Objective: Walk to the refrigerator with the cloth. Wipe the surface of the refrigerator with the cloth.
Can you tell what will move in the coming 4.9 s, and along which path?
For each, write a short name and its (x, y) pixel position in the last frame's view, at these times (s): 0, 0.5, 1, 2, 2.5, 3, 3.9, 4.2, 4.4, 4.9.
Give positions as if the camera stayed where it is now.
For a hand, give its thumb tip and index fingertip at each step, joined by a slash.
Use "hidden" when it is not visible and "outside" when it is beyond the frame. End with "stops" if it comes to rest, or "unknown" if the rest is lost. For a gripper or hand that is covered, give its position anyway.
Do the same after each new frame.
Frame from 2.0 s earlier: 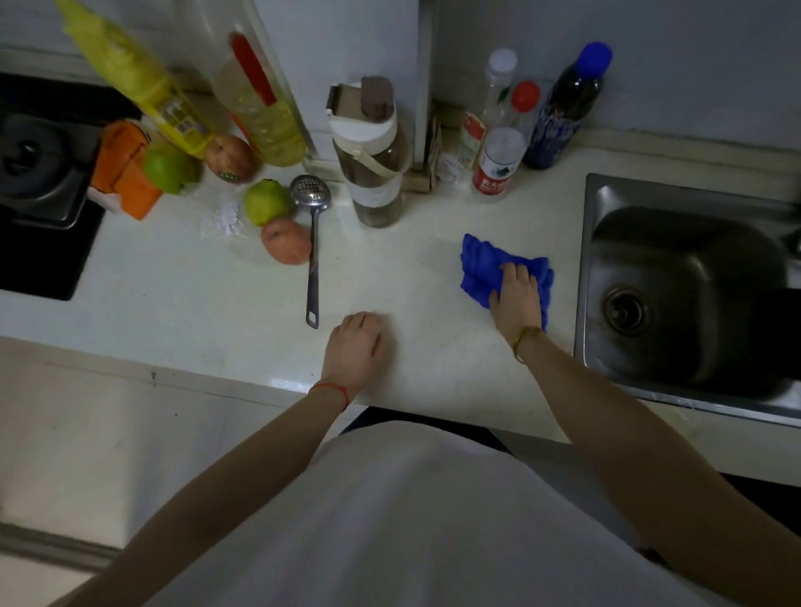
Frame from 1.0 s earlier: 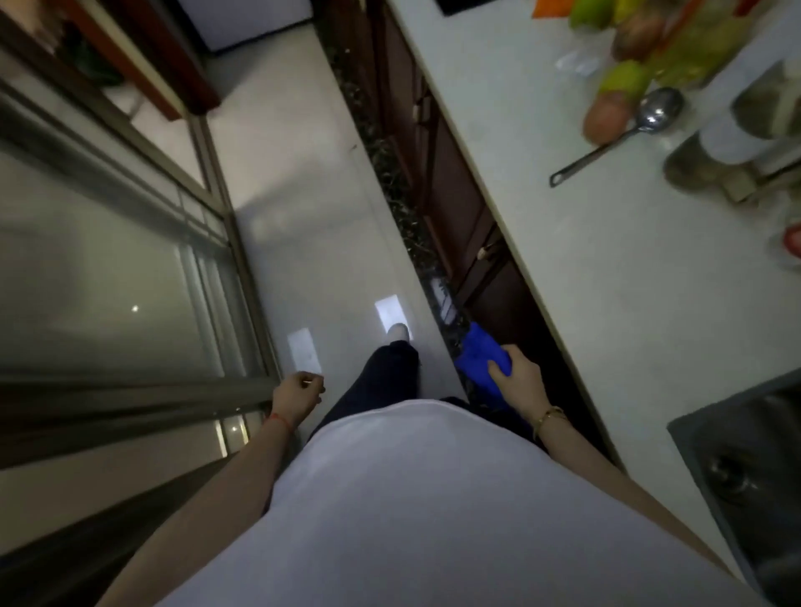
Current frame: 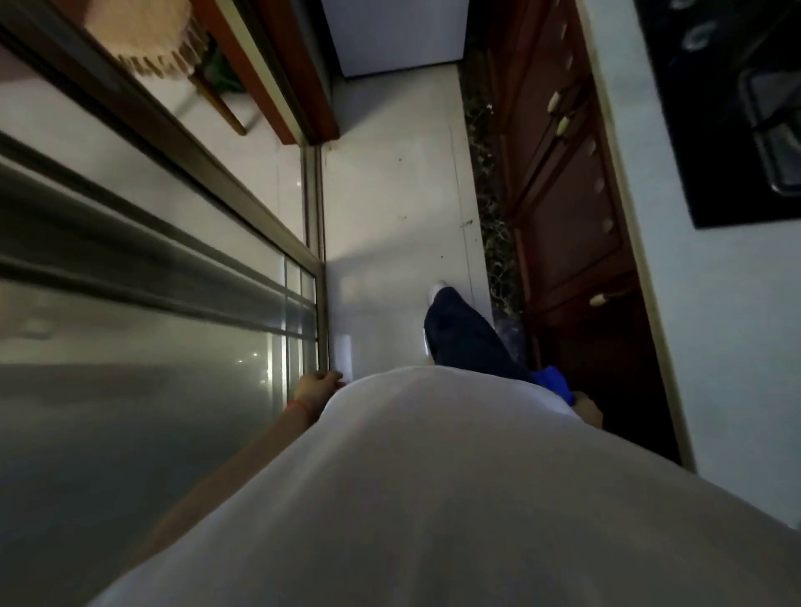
blue cloth: (545, 307) (513, 154) (472, 17) outside outside hidden hidden hidden outside outside
left hand: (335, 372)/(337, 381) (331, 181)/(337, 192) (286, 38)/(293, 47) outside outside outside outside outside outside outside

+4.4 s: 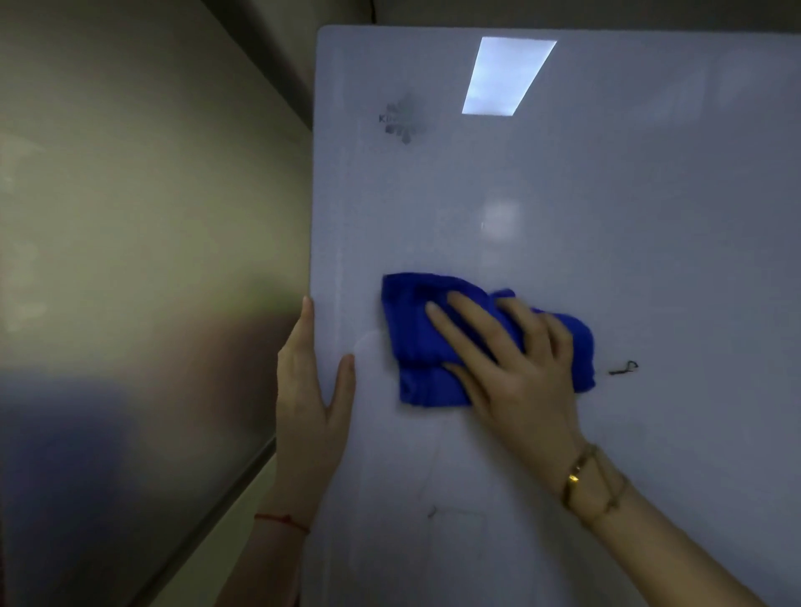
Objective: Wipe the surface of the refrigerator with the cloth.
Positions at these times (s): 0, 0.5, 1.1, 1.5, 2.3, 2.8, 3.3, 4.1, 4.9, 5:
blue cloth: (481, 343) (490, 401) (497, 366) (501, 424) (464, 547) (476, 516) (490, 470) (470, 440) (651, 326) (586, 388)
left hand: (346, 356)/(300, 302) (350, 372)/(316, 320) (345, 410)/(304, 363) (341, 415)/(300, 368) (342, 418)/(302, 370) (343, 416)/(302, 370) (343, 417)/(302, 370) (353, 412)/(319, 367) (387, 403)/(371, 357) (387, 403)/(370, 356)
right hand: (456, 342)/(448, 300) (462, 399)/(455, 359) (464, 366)/(473, 324) (466, 425)/(475, 384) (437, 549)/(427, 509) (441, 520)/(441, 478) (453, 474)/(456, 432) (445, 443)/(444, 402) (637, 319)/(660, 279) (560, 391)/(567, 350)

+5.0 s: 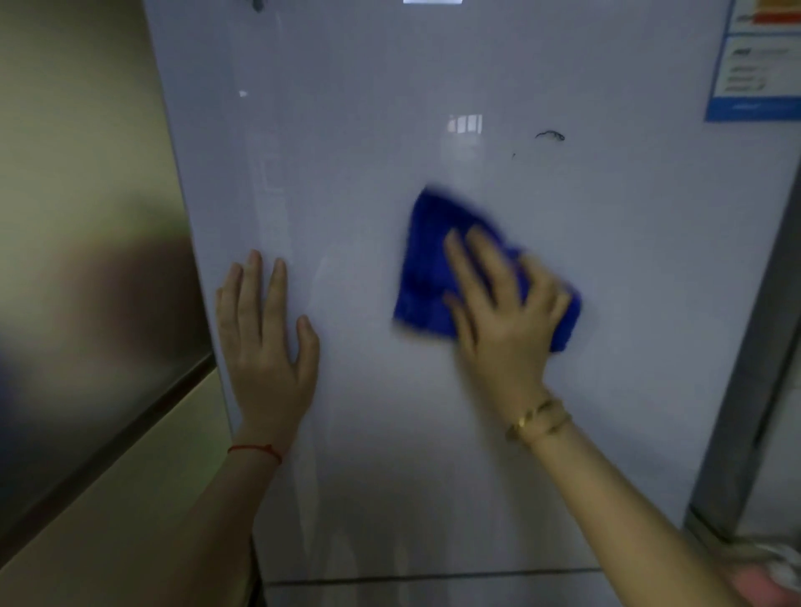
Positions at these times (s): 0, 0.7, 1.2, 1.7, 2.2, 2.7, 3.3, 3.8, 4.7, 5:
blue cloth: (479, 275) (511, 310) (502, 327) (499, 375) (506, 398) (528, 457) (508, 384) (527, 448) (472, 348) (477, 446)
left hand: (295, 311)/(267, 265) (295, 312)/(269, 265) (293, 312)/(267, 266) (293, 313)/(267, 266) (290, 313)/(265, 269) (294, 383)/(276, 340) stops
right hand: (456, 281)/(461, 240) (485, 309)/(479, 273) (475, 327)/(479, 287) (475, 373)/(474, 345) (490, 397)/(485, 368) (500, 454)/(509, 423) (496, 386)/(509, 354) (506, 447)/(526, 417) (456, 350)/(468, 316) (471, 440)/(458, 415)

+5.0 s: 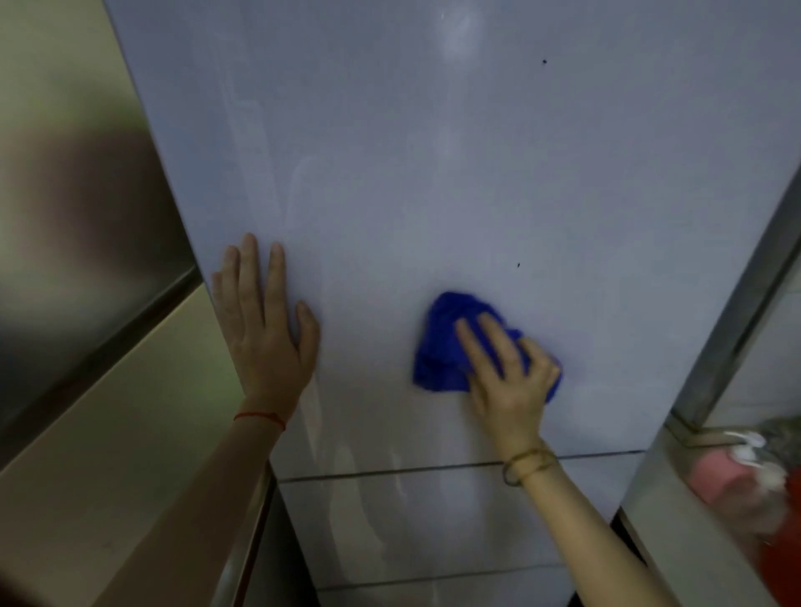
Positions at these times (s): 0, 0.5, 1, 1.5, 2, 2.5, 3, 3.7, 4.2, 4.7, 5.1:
blue cloth: (482, 349) (467, 243) (486, 385) (497, 400) (478, 512) (465, 555) (442, 551) (393, 518) (387, 516) (421, 528) (456, 533)
left hand: (291, 296)/(266, 248) (295, 296)/(267, 247) (290, 297)/(264, 250) (319, 442)/(298, 404) (319, 543)/(303, 519) (321, 537)/(307, 523) stops
right hand: (474, 345)/(463, 319) (449, 245)/(441, 206) (476, 383)/(456, 367) (490, 396)/(470, 385) (471, 509)/(475, 493) (450, 543)/(451, 532) (427, 539)/(415, 543) (371, 517)/(369, 505) (364, 517)/(363, 504) (400, 524)/(404, 514) (441, 524)/(451, 515)

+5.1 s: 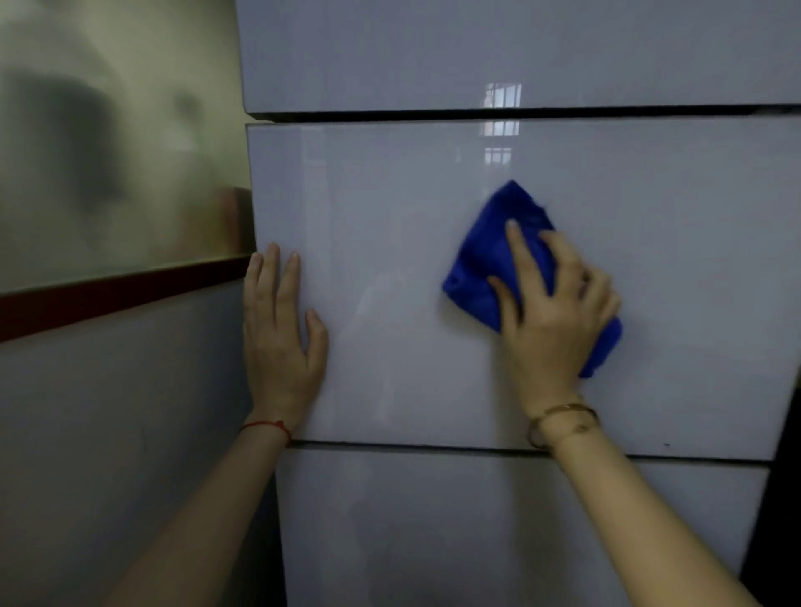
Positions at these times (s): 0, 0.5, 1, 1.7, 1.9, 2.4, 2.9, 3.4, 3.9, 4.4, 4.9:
blue cloth: (529, 278) (626, 281) (642, 282) (439, 334) (534, 318) (526, 237) (525, 284) (462, 380) (541, 485) (451, 503) (455, 516)
left hand: (305, 304)/(284, 257) (308, 306)/(283, 259) (307, 307)/(285, 260) (307, 307)/(282, 258) (309, 306)/(283, 259) (308, 307)/(284, 260) (308, 305)/(285, 258) (307, 310)/(284, 266) (311, 498)/(301, 451) (321, 562)/(313, 526) (320, 552)/(304, 518)
right hand: (502, 266)/(521, 226) (611, 265)/(643, 230) (630, 267)/(663, 232) (424, 330)/(403, 300) (503, 309)/(505, 273) (498, 223)/(506, 184) (497, 275)/(499, 239) (442, 375)/(425, 348) (523, 480)/(527, 448) (429, 494)/(423, 479) (434, 505)/(433, 490)

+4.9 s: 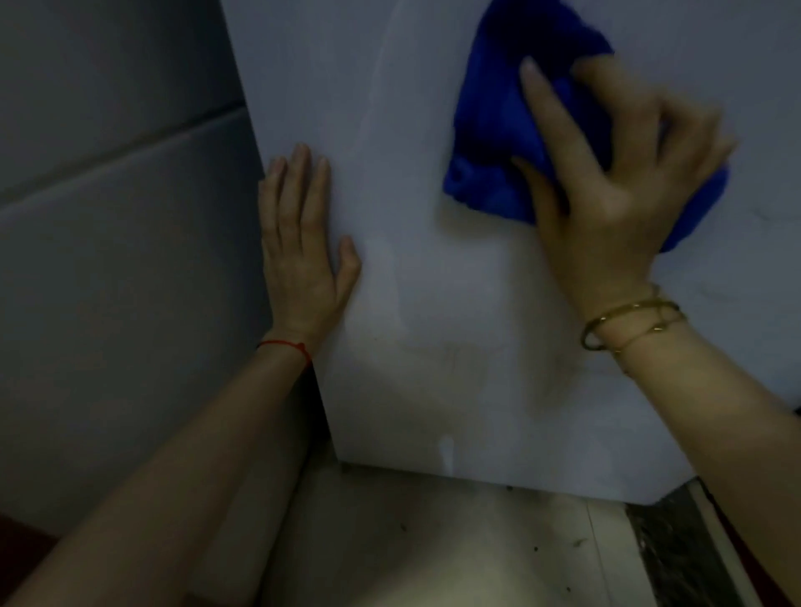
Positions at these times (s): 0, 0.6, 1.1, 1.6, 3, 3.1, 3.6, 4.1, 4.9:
blue cloth: (573, 131) (514, 221) (517, 203) (525, 157) (757, 159) (717, 203) (589, 350) (578, 329) (583, 319)
left hand: (336, 220)/(308, 161) (334, 221)/(299, 164) (336, 222)/(301, 163) (338, 222)/(304, 165) (352, 211)/(312, 149) (352, 213)/(313, 150) (360, 212)/(319, 155) (366, 216)/(323, 158) (366, 217)/(329, 157)
right hand: (529, 128)/(546, 68) (502, 217)/(481, 187) (511, 200)/(482, 168) (512, 164)/(507, 110) (744, 182)/(786, 107) (710, 210)/(697, 156) (592, 351)/(551, 329) (579, 338)/(570, 312) (582, 321)/(561, 292)

